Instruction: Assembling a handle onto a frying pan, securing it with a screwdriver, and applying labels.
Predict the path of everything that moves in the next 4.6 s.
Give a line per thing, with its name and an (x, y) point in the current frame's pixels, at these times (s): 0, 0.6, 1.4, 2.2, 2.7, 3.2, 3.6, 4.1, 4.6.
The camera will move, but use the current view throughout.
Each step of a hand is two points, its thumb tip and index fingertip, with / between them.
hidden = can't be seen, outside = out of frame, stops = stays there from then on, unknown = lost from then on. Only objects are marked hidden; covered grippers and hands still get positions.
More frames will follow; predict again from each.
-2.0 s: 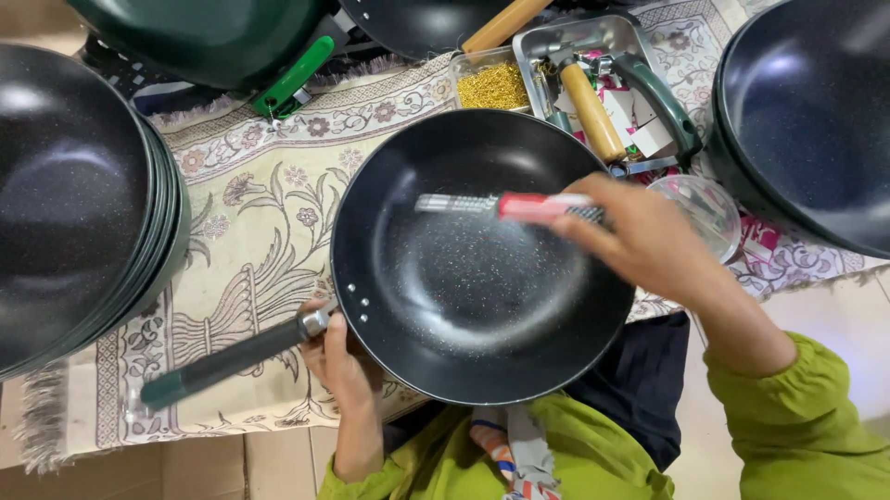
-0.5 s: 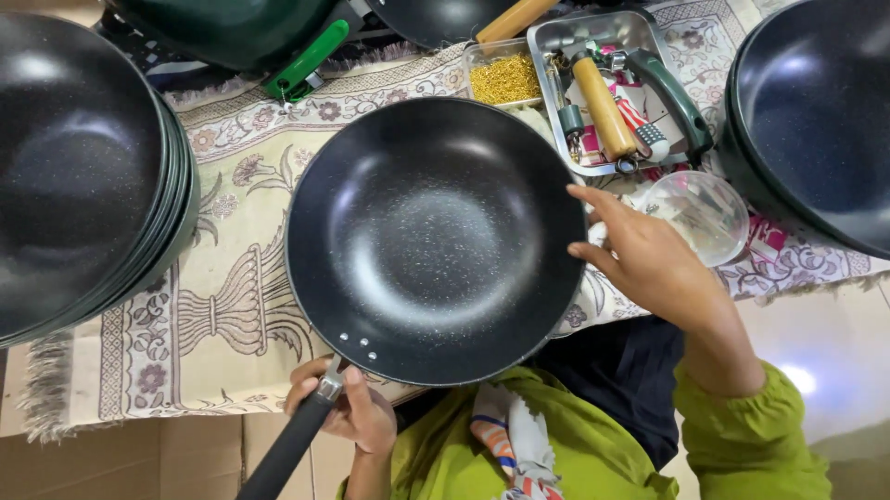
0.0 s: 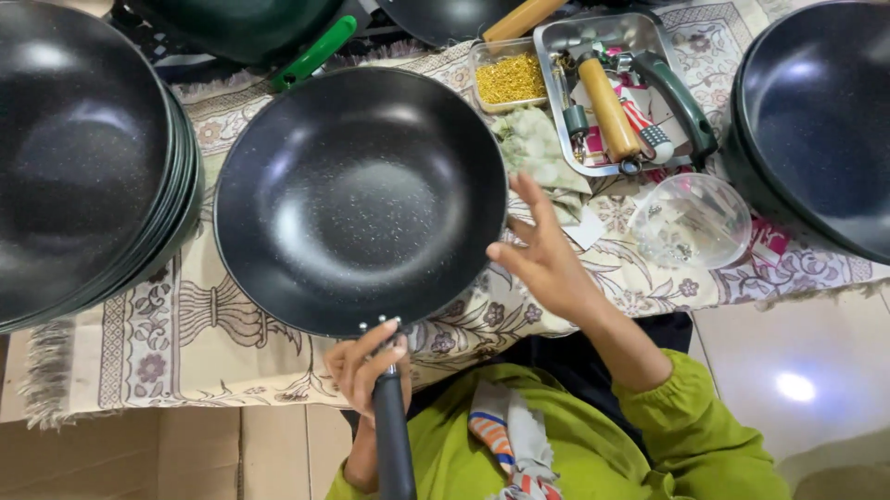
black frying pan with grey-green handle: (362, 203) (342, 180) (344, 155) (351, 153) stops
small gold bead chain: hidden hidden hidden hidden hidden hidden (593, 133) (573, 202) (580, 198)
left hand: (403, 338)/(399, 352) (437, 302)/(436, 297) (497, 251)/(484, 199) (585, 206)/(576, 179) (585, 205)/(572, 179) (583, 206)/(565, 192) (569, 233)/(562, 210) (585, 216)/(584, 182) (576, 203)/(580, 197)
right hand: (492, 243)/(523, 172) (470, 238)/(493, 165) (555, 261)/(540, 218) (592, 152)/(591, 154) (588, 136)/(593, 140) (600, 140)/(604, 149) (599, 131)/(600, 131) (581, 207)/(579, 199) (588, 230)/(597, 211)

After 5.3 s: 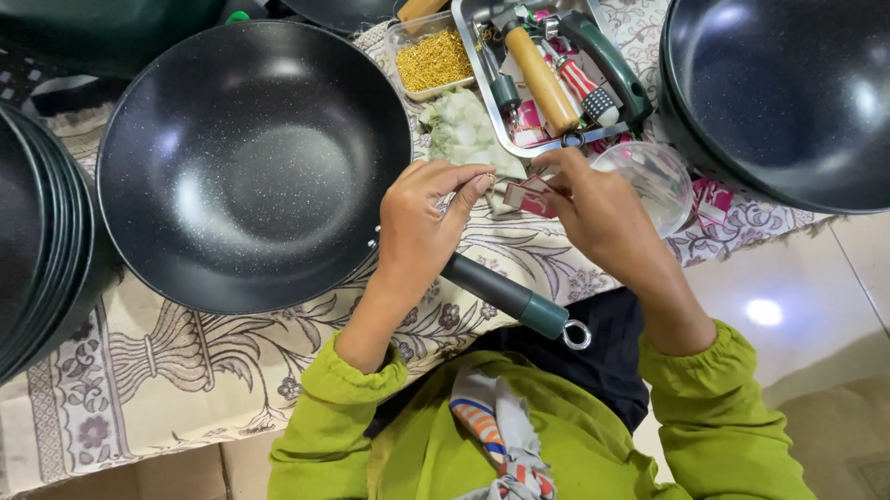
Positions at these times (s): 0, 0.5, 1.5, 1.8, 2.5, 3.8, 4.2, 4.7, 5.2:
pink and white paper tag: (531, 197) (525, 183) (516, 216) (512, 221) (529, 179) (491, 135) (473, 139) (479, 165) (476, 168)
pink and white paper tag: hidden (543, 195) hidden hidden (541, 194) (515, 205) stops
left hand: (485, 177)/(493, 172) (495, 164)/(500, 162) (488, 147)/(496, 134) (485, 152)/(499, 140) (484, 155)/(498, 142) (459, 144)/(462, 127) (442, 130)/(444, 119) (452, 134)/(453, 133) (453, 135)/(456, 136)
right hand: (548, 202)/(540, 167) (538, 183)/(532, 153) (527, 220)/(525, 189) (525, 227)/(521, 195) (545, 196)/(540, 154) (490, 136)/(496, 101) (468, 131)/(476, 107) (487, 145)/(474, 135) (486, 145)/(475, 136)

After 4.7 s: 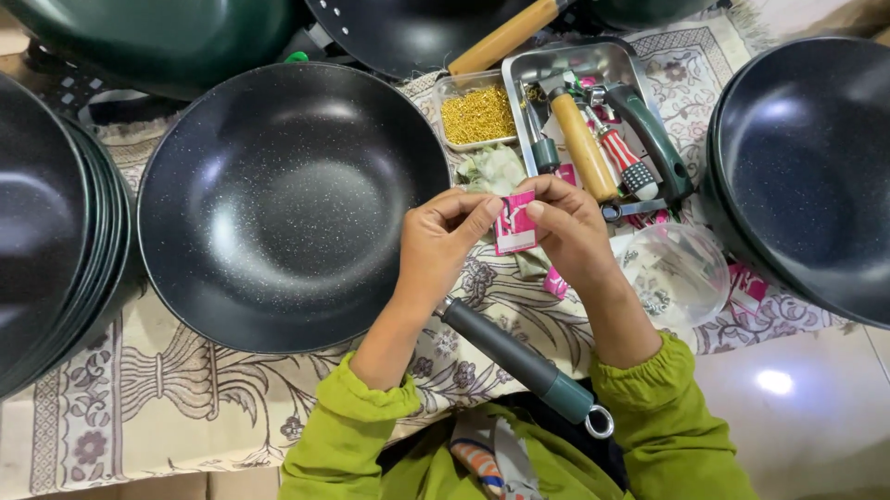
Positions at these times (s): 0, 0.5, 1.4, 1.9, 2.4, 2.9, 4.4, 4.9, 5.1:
pink and white paper tag: (516, 222) (514, 225) (531, 198) (513, 226) (510, 229) (518, 223) (513, 227) stops
left hand: (502, 201)/(501, 198) (503, 202)/(504, 202) (519, 222)/(514, 218) (511, 211)/(508, 208) (510, 207)/(508, 211) (520, 214)/(518, 202) (515, 210)/(511, 206) (505, 207)/(499, 208) (480, 193)/(504, 191)
right hand: (531, 209)/(518, 196) (529, 208)/(519, 197) (564, 186)/(557, 185) (520, 213)/(525, 208) (532, 208)/(524, 214) (533, 204)/(526, 206) (519, 218)/(518, 213) (525, 203)/(519, 206) (532, 197)/(524, 198)

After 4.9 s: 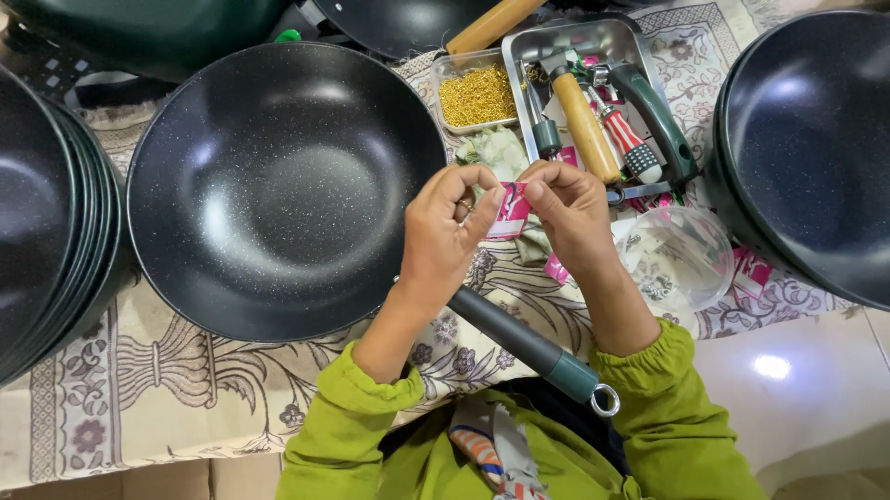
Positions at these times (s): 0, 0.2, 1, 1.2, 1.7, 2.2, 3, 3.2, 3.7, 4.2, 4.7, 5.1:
pink and white paper tag: (509, 210) (508, 205) (486, 235) (490, 237) (503, 219) (497, 201) (484, 196) (489, 199) (497, 198) (504, 200) (504, 195) (494, 206)
small gold bead chain: hidden hidden hidden hidden (510, 194) (520, 182) (532, 171) (529, 174) (542, 173) (516, 188) stops
left hand: (502, 190)/(496, 191) (476, 175)/(501, 173) (513, 197)/(498, 179) (513, 197)/(498, 180) (526, 213)/(511, 179) (493, 179)/(491, 157) (485, 176)/(481, 153) (491, 178)/(489, 156) (490, 179)/(491, 162) (500, 189)/(507, 175) (511, 193)/(513, 169) (488, 181)/(502, 170)
right hand: (523, 186)/(517, 189) (530, 180)/(522, 181) (497, 223)/(497, 216) (497, 223)/(498, 213) (515, 201)/(520, 184) (521, 192)/(526, 172) (529, 175)/(539, 161) (536, 175)/(540, 167) (554, 171)/(569, 149) (513, 197)/(532, 178) (512, 196)/(531, 182) (508, 184)/(509, 174)

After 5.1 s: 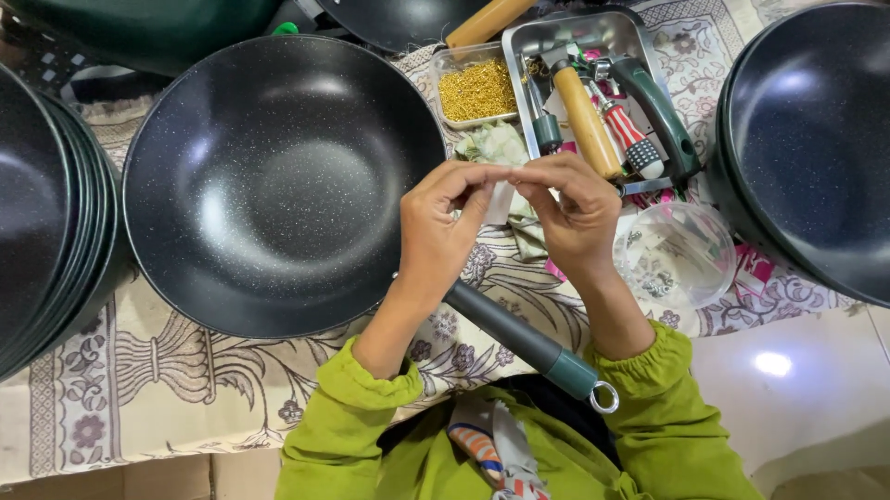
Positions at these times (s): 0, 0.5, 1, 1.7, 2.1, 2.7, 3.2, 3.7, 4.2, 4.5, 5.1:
pink and white paper tag: (498, 203) (498, 220) (497, 218) (503, 228) (539, 340) (568, 376) (572, 385) (573, 384) (576, 400) (568, 389) (563, 387)
small gold bead chain: (516, 184) (512, 183) (512, 182) (575, 210) (601, 318) (576, 345) (580, 339) (582, 343) (581, 349) (578, 352) (580, 365)
left hand: (492, 178)/(507, 166) (515, 189)/(509, 173) (510, 181)/(507, 180) (501, 218)/(491, 178) (532, 335)/(524, 295) (577, 388)/(572, 358) (583, 393)/(582, 372) (583, 395)/(583, 373) (566, 399)/(583, 369) (545, 372)/(575, 356) (577, 377)/(568, 337)
right hand: (512, 181)/(514, 170) (506, 185)/(519, 178) (508, 182)/(518, 174) (576, 215)/(578, 204) (599, 330)/(609, 323) (575, 335)/(587, 349) (579, 332)/(589, 349) (573, 335)/(591, 349) (576, 340)/(586, 358) (577, 354)/(582, 364) (563, 374)/(581, 378)

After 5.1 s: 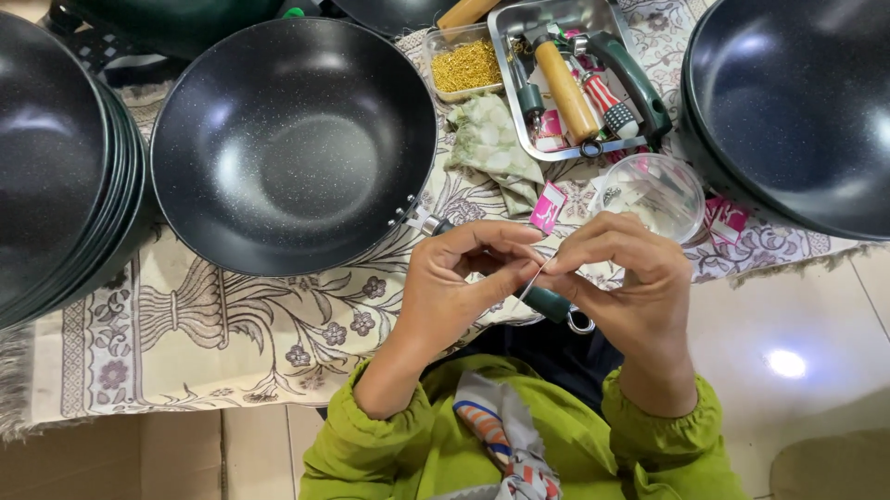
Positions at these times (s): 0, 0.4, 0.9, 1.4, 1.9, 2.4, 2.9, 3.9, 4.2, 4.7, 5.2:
pink and white paper tag: (531, 282) (524, 271) (526, 257) (525, 282) (527, 288) (514, 274) (514, 301) hidden hidden hidden hidden
small gold bead chain: (545, 261) (537, 251) (548, 249) (542, 254) (536, 259) (530, 244) (521, 271) (511, 346) (526, 345) (560, 334) (577, 320)
left hand: (543, 273)/(534, 240) (505, 239)/(515, 229) (520, 249)/(535, 244) (534, 255)/(552, 255) (542, 272)/(533, 233) (516, 253)/(520, 232) (513, 286)/(508, 274) (528, 352)/(524, 337) (543, 351)/(539, 337) (565, 338)/(557, 322) (577, 325)/(548, 287)
right hand: (531, 271)/(544, 269) (536, 264)/(546, 242) (557, 247)/(561, 234) (535, 256)/(535, 250) (539, 253)/(532, 255) (539, 254)/(539, 239) (536, 254)/(528, 259) (533, 350)/(517, 351) (545, 344)/(538, 348) (567, 332)/(568, 340) (601, 317)/(599, 307)

